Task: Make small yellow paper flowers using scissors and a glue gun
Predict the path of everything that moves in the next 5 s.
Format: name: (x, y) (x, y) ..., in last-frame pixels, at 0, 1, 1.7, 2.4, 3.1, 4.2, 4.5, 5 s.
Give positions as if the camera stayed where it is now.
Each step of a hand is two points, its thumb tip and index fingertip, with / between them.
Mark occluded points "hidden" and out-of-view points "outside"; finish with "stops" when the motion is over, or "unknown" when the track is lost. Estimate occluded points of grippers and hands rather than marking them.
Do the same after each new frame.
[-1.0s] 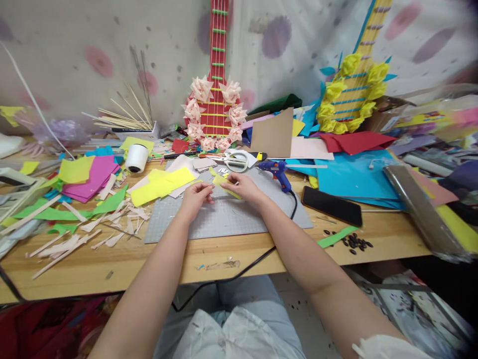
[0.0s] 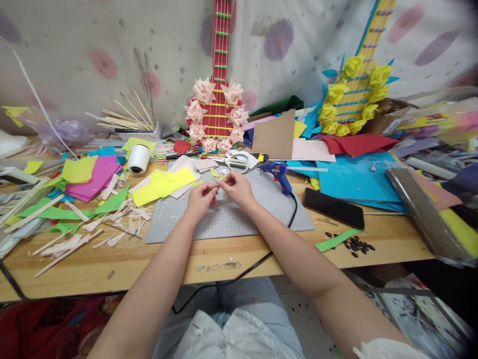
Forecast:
yellow paper strip: (220, 182) (222, 183) (227, 181) (225, 184) (220, 170) (218, 205) stops
left hand: (221, 188)/(219, 190) (221, 191)/(219, 192) (216, 187)/(211, 179) (216, 188)/(214, 180) (211, 183)/(203, 177) (219, 187)/(212, 182) stops
right hand: (217, 182)/(225, 185) (223, 176)/(229, 176) (221, 183)/(225, 183) (216, 186)/(217, 186) (216, 184)/(213, 189) (220, 183)/(220, 184) (219, 185)/(219, 188) (220, 186)/(219, 189)

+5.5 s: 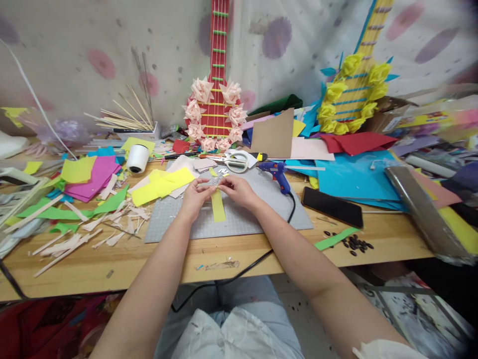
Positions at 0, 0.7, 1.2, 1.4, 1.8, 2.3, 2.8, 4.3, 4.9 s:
yellow paper strip: (217, 204) (220, 202) (217, 204) (217, 203) (216, 204) (215, 202) (213, 199) (217, 186) (219, 179)
left hand: (217, 188)/(208, 181) (217, 188)/(205, 182) (218, 189)/(207, 180) (217, 186)/(209, 180) (217, 187)/(206, 180) (213, 185)/(203, 177) (213, 186)/(203, 172) (205, 179)/(203, 176) (211, 183)/(210, 179)
right hand: (218, 186)/(219, 187) (218, 185)/(224, 177) (216, 186)/(223, 181) (217, 186)/(224, 181) (216, 187)/(222, 183) (218, 185)/(223, 183) (218, 184)/(223, 182) (230, 172)/(234, 170) (211, 185)/(212, 182)

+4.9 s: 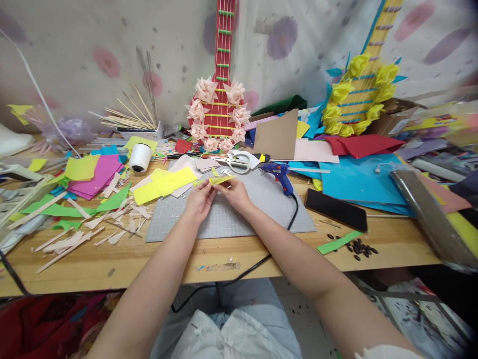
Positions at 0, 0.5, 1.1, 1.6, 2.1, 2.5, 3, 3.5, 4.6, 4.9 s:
yellow paper strip: (222, 179) (227, 178) (228, 177) (224, 176) (227, 176) (229, 176) (228, 177) (225, 174) (230, 175) (232, 174)
right hand: (213, 185)/(214, 182) (220, 180)/(219, 183) (218, 181)/(219, 181) (242, 167)/(244, 170) (220, 181)/(236, 167) (221, 180)/(236, 165) (219, 180)/(232, 165) (222, 178)/(230, 166) (223, 179)/(232, 168) (220, 183)/(230, 166)

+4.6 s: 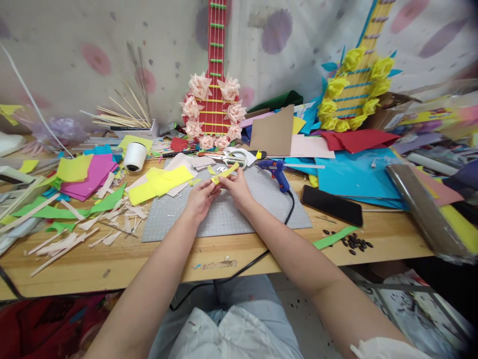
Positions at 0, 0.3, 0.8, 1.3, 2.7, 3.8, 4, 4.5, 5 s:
yellow paper strip: (226, 173) (228, 172) (229, 171) (226, 173) (220, 172) (223, 175) (222, 176) (222, 176) (212, 176)
left hand: (216, 183)/(216, 180) (216, 185)/(217, 180) (219, 183)/(219, 182) (217, 181)/(215, 181) (215, 181)/(206, 183) (214, 179)/(212, 181) (214, 178)/(213, 182) (212, 178)/(212, 181) (204, 177)/(204, 180)
right hand: (218, 177)/(228, 166) (215, 181)/(225, 164) (217, 179)/(226, 167) (217, 179)/(227, 163) (210, 186)/(219, 165) (215, 180)/(225, 168) (215, 181)/(225, 168) (214, 181)/(224, 167) (229, 171)/(233, 164)

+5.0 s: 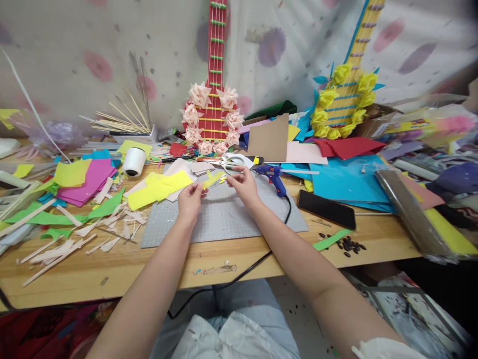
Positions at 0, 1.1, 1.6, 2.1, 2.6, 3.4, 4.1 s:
yellow paper strip: (212, 181) (187, 171) (189, 170) (189, 175) (180, 181) (206, 186) (200, 184)
white-handled scissors: (228, 163) (226, 179) (205, 189) (203, 187) (187, 182) (198, 187) (198, 187)
blue glue gun: (272, 175) (272, 175) (272, 175) (272, 175) (272, 175) (270, 173) (233, 175)
left hand: (204, 182)/(204, 184) (186, 182)/(186, 182) (187, 183)/(187, 182) (185, 182)/(186, 181) (177, 178)/(180, 180) (208, 183)/(208, 185) (199, 181)/(199, 182)
right hand: (228, 176)/(232, 169) (227, 192)/(236, 180) (205, 204)/(217, 192) (205, 196)/(216, 191) (194, 186)/(198, 179) (264, 182)/(268, 181) (224, 180)/(231, 190)

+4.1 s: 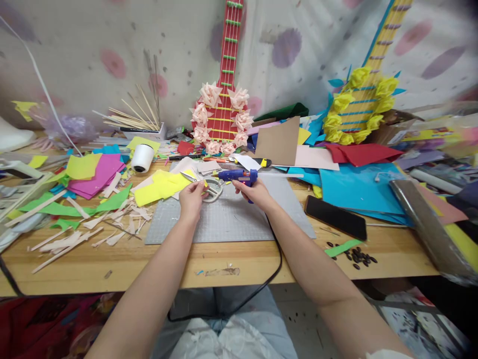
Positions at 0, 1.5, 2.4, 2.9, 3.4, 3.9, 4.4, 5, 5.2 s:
blue glue gun: (240, 177) (234, 184) stops
right hand: (231, 181)/(236, 191) (228, 191)/(228, 189) stops

